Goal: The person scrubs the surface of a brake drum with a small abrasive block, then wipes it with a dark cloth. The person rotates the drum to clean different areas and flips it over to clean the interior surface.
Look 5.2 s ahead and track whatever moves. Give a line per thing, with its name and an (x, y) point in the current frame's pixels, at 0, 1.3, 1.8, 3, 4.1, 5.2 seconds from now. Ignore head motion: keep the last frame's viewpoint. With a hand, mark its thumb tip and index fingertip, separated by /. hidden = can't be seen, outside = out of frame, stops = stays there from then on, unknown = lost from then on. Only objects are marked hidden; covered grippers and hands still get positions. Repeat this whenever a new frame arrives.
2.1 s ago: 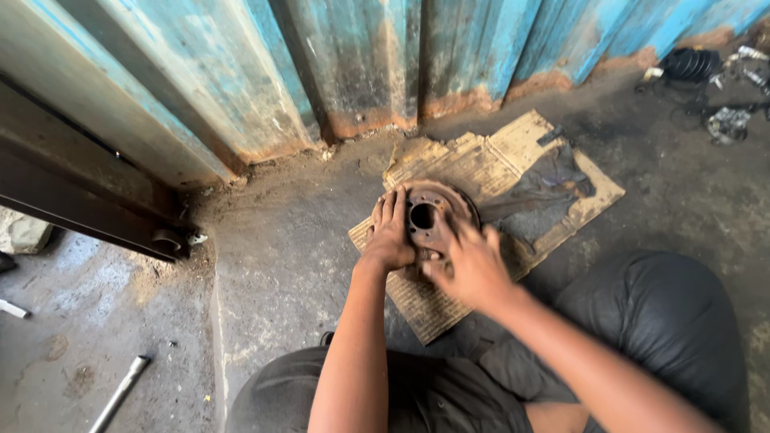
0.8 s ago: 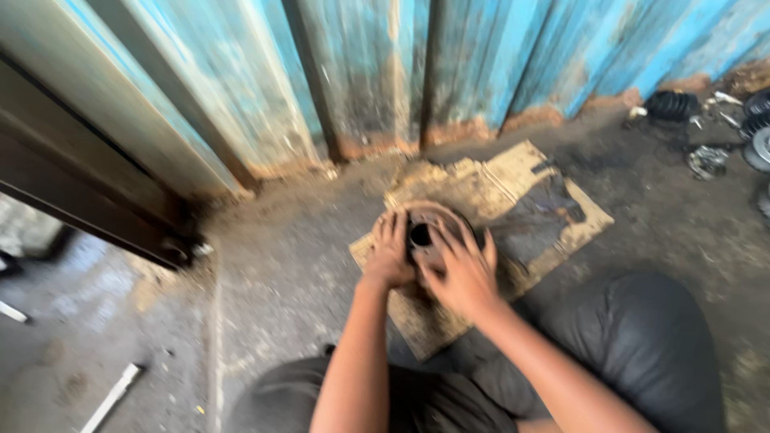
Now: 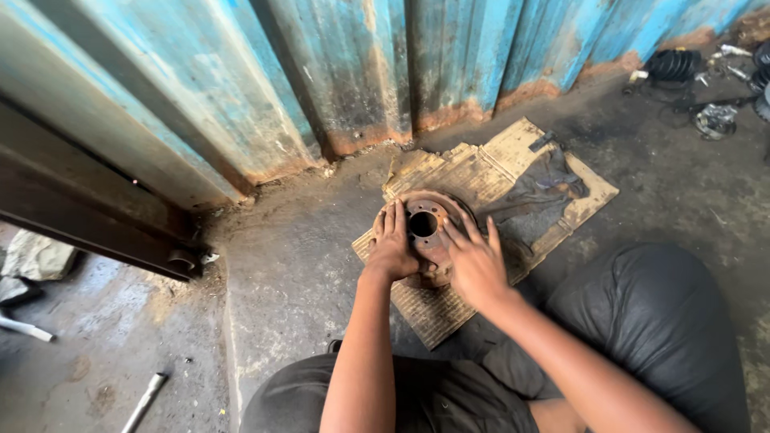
small abrasive block: hidden (440, 231) (443, 214) (439, 219) hidden hidden
right hand: (457, 257)/(442, 229) (440, 242)/(436, 224) (473, 224)/(433, 209) (471, 232)/(434, 210) (471, 253)/(440, 223) (464, 247)/(445, 217)

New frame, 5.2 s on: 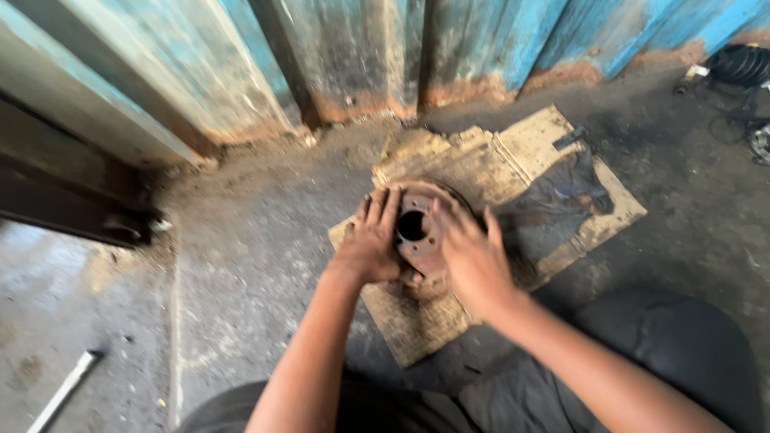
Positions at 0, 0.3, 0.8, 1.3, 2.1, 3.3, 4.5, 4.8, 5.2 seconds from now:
small abrasive block: hidden hidden (422, 260) (428, 250) (438, 232) hidden (450, 208) (417, 251) (421, 248)
right hand: (458, 257)/(441, 220) (461, 255)/(433, 218) (452, 295)/(418, 250) (466, 253)/(436, 219) (461, 255)/(436, 226) (444, 278)/(414, 243) (449, 214)/(448, 210) (421, 254)/(413, 259) (442, 266)/(427, 243)

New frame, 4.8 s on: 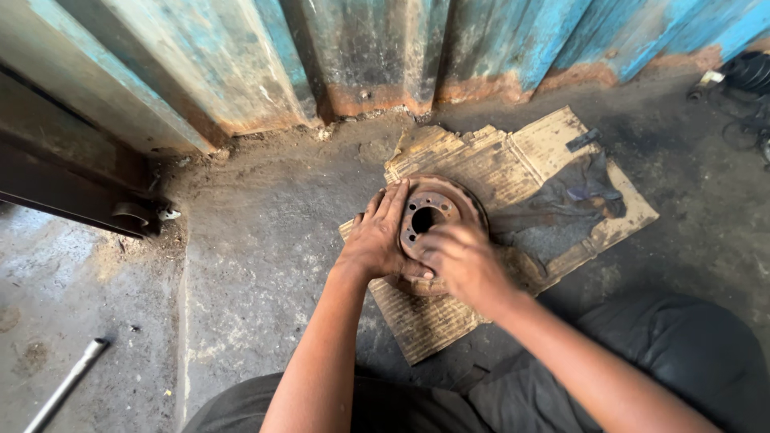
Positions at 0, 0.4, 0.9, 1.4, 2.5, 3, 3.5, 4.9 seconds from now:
small abrasive block: (426, 249) (429, 246) (434, 250) (438, 253) (447, 227) (458, 207) hidden hidden
right hand: (430, 253)/(422, 257) (450, 265)/(436, 241) (454, 252)/(458, 265) (446, 266)/(446, 268) (458, 239)/(455, 253) (470, 223)/(465, 220) (461, 242)/(459, 244) (466, 234)/(458, 245)

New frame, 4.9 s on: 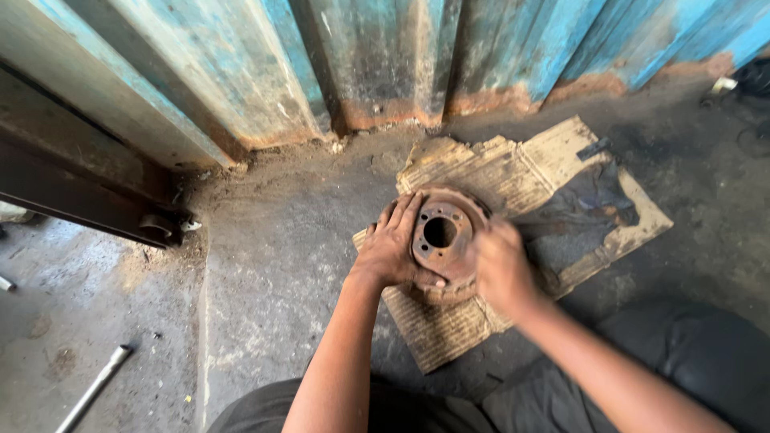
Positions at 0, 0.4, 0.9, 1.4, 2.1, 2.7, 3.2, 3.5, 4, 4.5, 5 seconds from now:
small abrasive block: hidden (434, 259) (433, 255) (437, 257) (435, 260) (413, 265) (418, 254) (403, 238) (402, 238) (417, 263) (413, 259)
left hand: (442, 293)/(420, 190) (437, 286)/(419, 191) (435, 286)/(419, 190) (436, 289)/(417, 193) (438, 289)/(422, 191) (421, 282)/(380, 201) (428, 280)/(389, 200) (417, 280)/(388, 200) (414, 278)/(391, 203) (426, 283)/(389, 206) (427, 277)/(389, 203)
right hand: (478, 245)/(471, 256) (443, 278)/(438, 268) (447, 270)/(433, 259) (451, 262)/(442, 262) (454, 283)/(438, 265) (419, 305)/(411, 263) (421, 290)/(418, 249) (400, 270)/(400, 237) (401, 272)/(409, 236) (418, 302)/(418, 255) (405, 308)/(413, 251)

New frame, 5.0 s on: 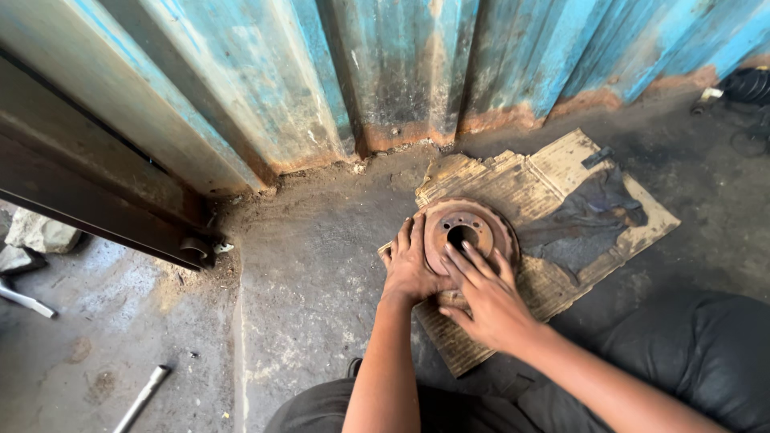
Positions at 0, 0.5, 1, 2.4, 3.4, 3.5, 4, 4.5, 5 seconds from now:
small abrasive block: (448, 262) (449, 270) (443, 254) (444, 250) (457, 259) (447, 248) (450, 245) (455, 243) (459, 243)
right hand: (444, 308)/(447, 254) (456, 312)/(446, 267) (435, 298)/(441, 240) (445, 282)/(443, 241) (461, 297)/(457, 253) (446, 284)/(445, 246) (451, 285)/(451, 245) (451, 283)/(455, 240) (454, 285)/(458, 241)

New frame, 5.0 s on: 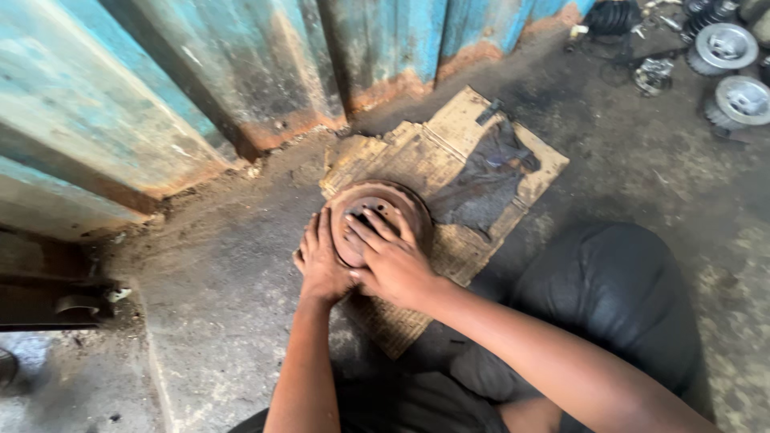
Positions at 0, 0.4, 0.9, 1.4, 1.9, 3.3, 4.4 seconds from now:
small abrasive block: (353, 235) (366, 246) (370, 252) (363, 262) (363, 250) (355, 252) (341, 232)
right hand: (356, 278)/(351, 233) (369, 288)/(365, 242) (373, 299)/(368, 246) (368, 313)/(361, 255) (361, 297)/(361, 243) (355, 298)/(351, 246) (355, 238)/(345, 226)

